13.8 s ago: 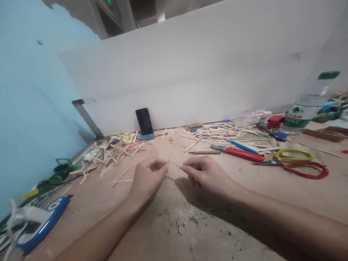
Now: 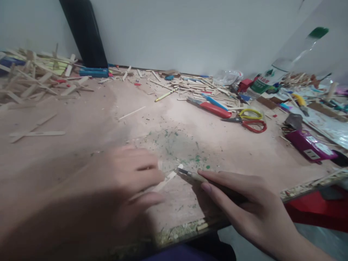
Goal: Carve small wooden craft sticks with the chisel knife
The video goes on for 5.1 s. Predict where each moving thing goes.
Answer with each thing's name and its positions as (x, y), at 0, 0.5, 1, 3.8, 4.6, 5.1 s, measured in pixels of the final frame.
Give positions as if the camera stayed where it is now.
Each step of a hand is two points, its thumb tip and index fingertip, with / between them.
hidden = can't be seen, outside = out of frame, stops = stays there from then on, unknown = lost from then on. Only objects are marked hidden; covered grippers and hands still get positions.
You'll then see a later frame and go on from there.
wooden-handled chisel knife: (199, 178) (196, 176) (194, 166) (190, 166) (185, 178) (192, 164)
notched wooden craft stick: (166, 181) (164, 166) (162, 163) (162, 184) (162, 187) (162, 187)
left hand: (163, 182)/(156, 188) (139, 165)/(159, 173) (143, 167)/(158, 176) (154, 193)/(147, 178) (159, 194)/(152, 179) (156, 193)/(149, 179)
right hand: (204, 177)/(190, 182) (202, 177)/(187, 185) (195, 174)/(188, 163) (183, 168)/(184, 162) (179, 180)/(181, 171) (186, 168)/(188, 164)

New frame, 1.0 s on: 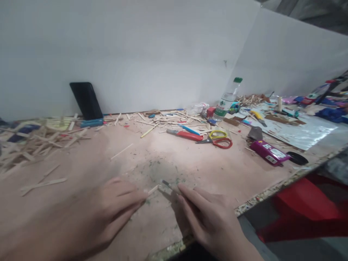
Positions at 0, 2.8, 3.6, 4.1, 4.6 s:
wooden-handled chisel knife: (177, 191) (178, 192) (176, 204) (181, 190) (185, 198)
notched wooden craft stick: (150, 193) (155, 215) (155, 217) (155, 218) (157, 225)
left hand: (134, 199)/(148, 206) (148, 225)/(141, 211) (152, 226)/(146, 210) (150, 225)/(143, 211) (150, 226)/(143, 224)
right hand: (177, 198)/(172, 190) (172, 195)/(174, 189) (169, 207)/(172, 199) (175, 195)/(178, 190) (179, 199)/(184, 196)

